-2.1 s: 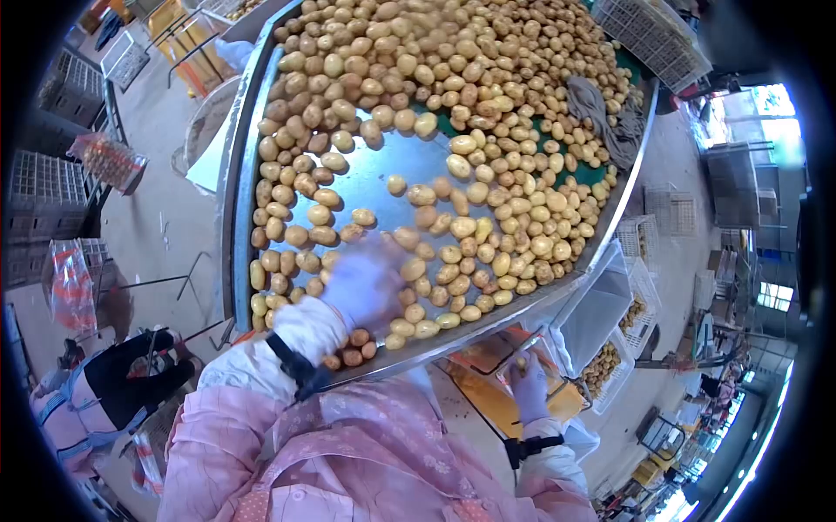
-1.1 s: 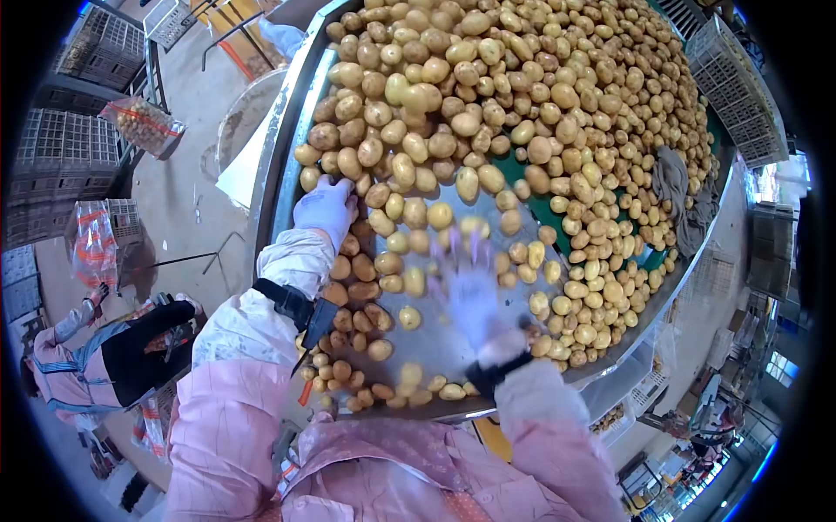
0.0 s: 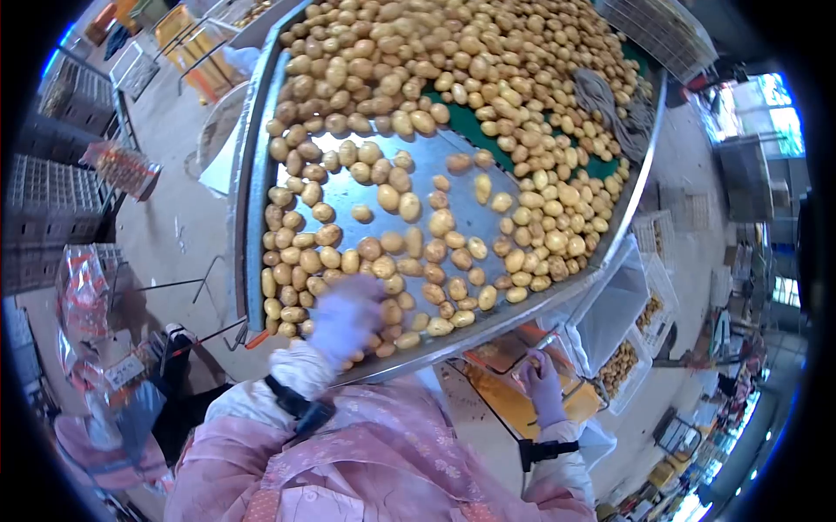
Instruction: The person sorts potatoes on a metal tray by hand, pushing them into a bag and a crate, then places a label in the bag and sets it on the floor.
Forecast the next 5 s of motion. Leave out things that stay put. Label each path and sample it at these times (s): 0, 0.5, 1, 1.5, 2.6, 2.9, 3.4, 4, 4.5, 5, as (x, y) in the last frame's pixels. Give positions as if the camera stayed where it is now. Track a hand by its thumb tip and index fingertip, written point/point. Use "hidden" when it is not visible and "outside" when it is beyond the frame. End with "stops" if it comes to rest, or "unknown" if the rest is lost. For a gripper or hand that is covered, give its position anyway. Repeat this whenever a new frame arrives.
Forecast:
loose yellow potatoes: (438, 176) (436, 171) (435, 168) (402, 104) (425, 160) (433, 159) (455, 170) (420, 153) (427, 164) (435, 164)
left hand: (371, 315)/(377, 297) (363, 327)/(361, 305) (329, 257)/(326, 235) (307, 225)/(310, 202) (314, 266)/(313, 240) (341, 240)/(339, 230) (363, 339)/(374, 313) (291, 296)/(289, 270) (358, 260)/(363, 227) (376, 345)/(387, 323)
right hand: (525, 364)/(527, 348) (397, 306)/(397, 288) (510, 318)/(527, 295) (423, 107)/(425, 79) (462, 193)/(484, 167) (424, 318)/(425, 287) (617, 315)/(628, 314) (453, 207)/(461, 177) (411, 319)/(403, 294) (426, 255)/(433, 225)

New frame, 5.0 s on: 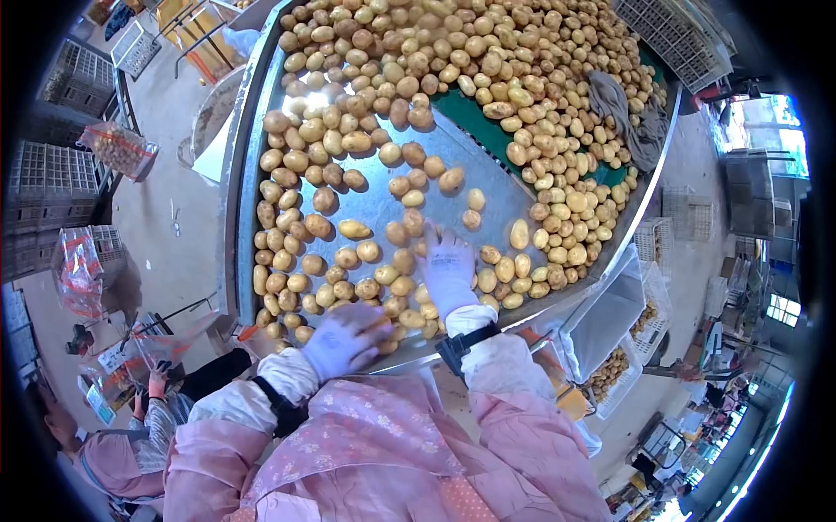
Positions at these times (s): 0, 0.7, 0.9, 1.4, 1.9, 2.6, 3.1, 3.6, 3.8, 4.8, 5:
loose yellow potatoes: (438, 163) (434, 173) (438, 164) (423, 133) (413, 110) (437, 163) (455, 178) (447, 172) (451, 163) (430, 155) (413, 151)
left hand: (367, 348)/(378, 327) (329, 274)/(332, 254) (348, 297)/(349, 274) (297, 286)/(305, 267) (354, 178)/(345, 146) (308, 302)/(306, 278) (376, 312)/(372, 283) (360, 281)/(365, 262) (367, 254)/(376, 235) (278, 286)/(279, 265) (286, 158)/(282, 130)
right hand: (423, 257)/(431, 226) (485, 329)/(504, 310) (533, 361)/(553, 346) (400, 284)/(398, 268) (344, 128)/(357, 97) (496, 226)/(515, 200) (428, 342)/(422, 326) (509, 271)/(522, 253) (414, 239)/(411, 218) (541, 153)/(558, 133) (490, 99)/(502, 91)

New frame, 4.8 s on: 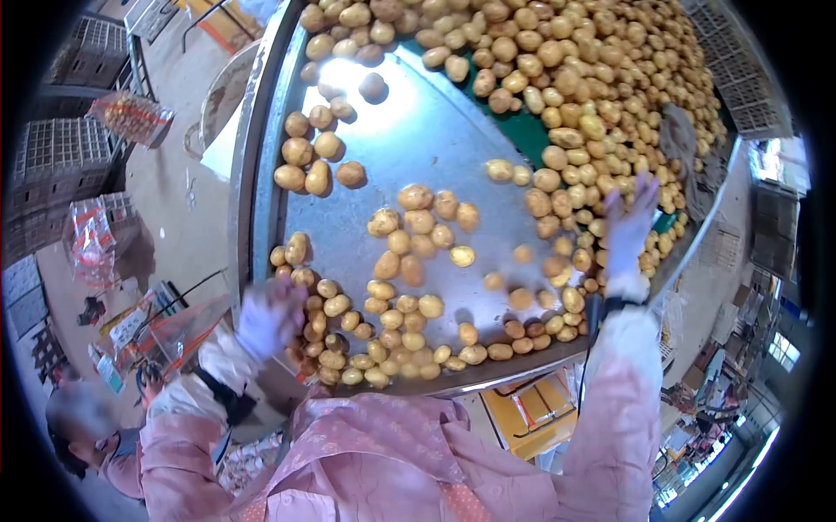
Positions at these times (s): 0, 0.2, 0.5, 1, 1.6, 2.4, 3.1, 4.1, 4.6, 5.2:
loose yellow potatoes: (483, 189) (464, 182) (478, 195) (468, 227) (476, 227) (499, 217) (487, 211) (500, 198) (527, 183) (566, 17)
left hand: (297, 314)/(299, 293) (307, 174)/(302, 140) (390, 219)/(391, 187) (370, 345)/(376, 330) (333, 350)/(339, 335) (374, 374)/(379, 364) (329, 314)/(336, 291) (352, 236)/(346, 197) (365, 380)/(382, 367) (431, 5)/outside
right hand: (603, 198)/(626, 178) (559, 123)/(572, 112) (460, 288)/(467, 252) (426, 385)/(423, 364) (521, 411)/(541, 398) (473, 329)/(474, 316) (536, 384)/(557, 369) (539, 328)/(549, 308) (453, 346)/(486, 317) (629, 140)/(638, 115)

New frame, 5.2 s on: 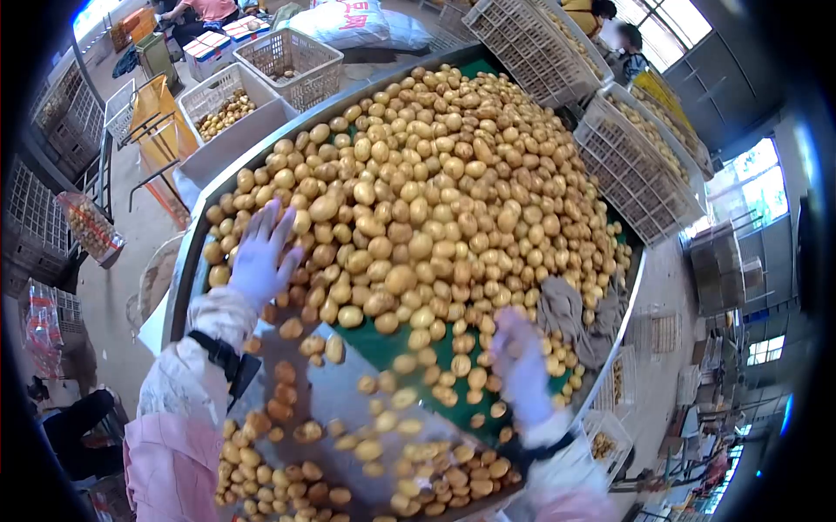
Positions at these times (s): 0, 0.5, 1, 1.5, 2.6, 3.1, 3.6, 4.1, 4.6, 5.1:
loose yellow potatoes: (418, 241) (414, 242) (403, 356) (350, 421) (351, 423) (349, 447) (343, 418) (342, 398) (356, 421) (355, 448)
left hand: (295, 254)/(293, 214) (368, 189)/(364, 182) (331, 426)/(332, 394) outside/(278, 517) (293, 492)/(293, 476) outside/(277, 520) (230, 507)/(236, 498) (292, 497)/(292, 472) (261, 434)/(261, 416) outside
right hand: (476, 355)/(488, 327) (412, 204)/(420, 176) (449, 379)/(472, 346) (339, 513)/(336, 493) (364, 518)/(373, 500) outside/(508, 516) (351, 490)/(351, 475) (349, 443)/(350, 426) (313, 486)/(314, 476) outside

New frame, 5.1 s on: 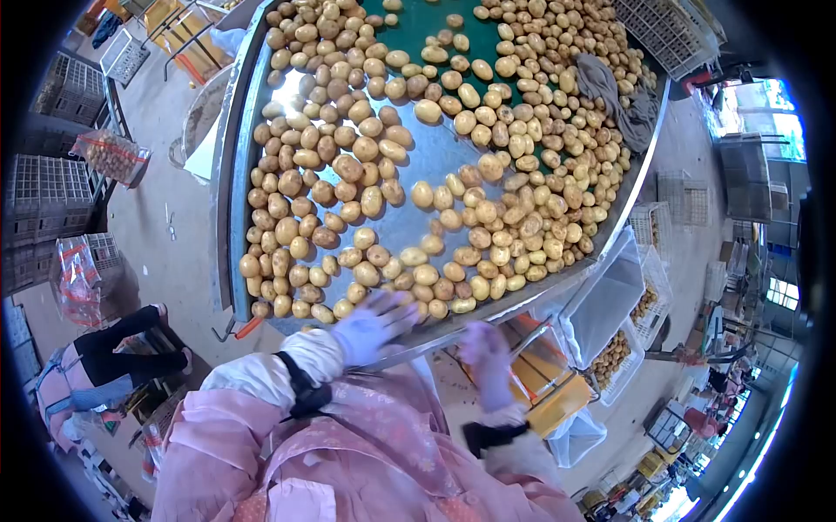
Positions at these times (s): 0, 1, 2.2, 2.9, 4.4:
loose yellow potatoes: (431, 176) (437, 171) (415, 174) (398, 118) (455, 161)
left hand: (395, 341)/(412, 318) (367, 317)/(372, 296) (482, 355)/(502, 324) (292, 264)/(293, 259) (373, 260)/(379, 241)
right hand: (470, 337)/(471, 325) (523, 366)/(530, 348) (519, 374)/(519, 365) (418, 227)/(422, 216) (453, 262)/(473, 236)

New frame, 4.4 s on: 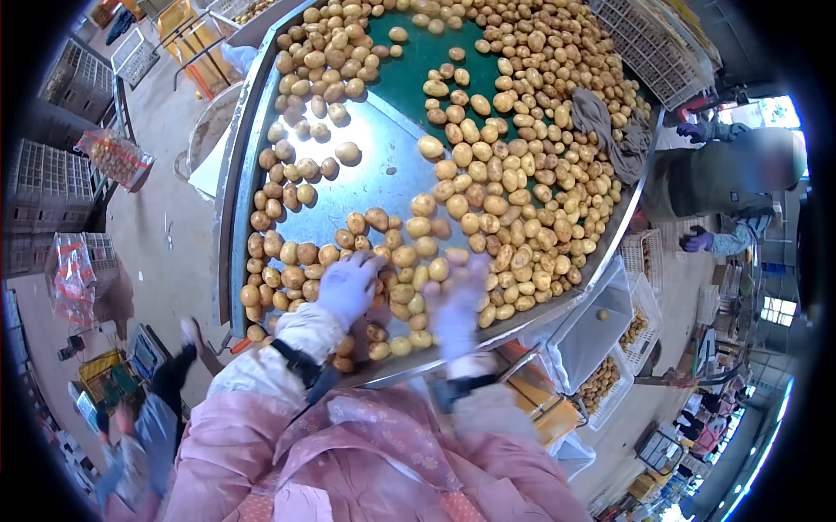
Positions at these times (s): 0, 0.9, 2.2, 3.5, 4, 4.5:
loose yellow potatoes: (451, 196) (427, 195) (435, 229) (437, 176) (435, 202) (416, 195)
left hand: (369, 287)/(375, 269) (286, 307)/(281, 295) (444, 369)/(449, 352) (343, 289)/(347, 277) (339, 360)/(353, 344) (322, 362)/(342, 346)
right hand: (445, 292)/(465, 267) (367, 269)/(369, 256) (600, 382)/(596, 373) (417, 339)/(429, 302) (610, 352)/(614, 344) (517, 319)/(528, 306)

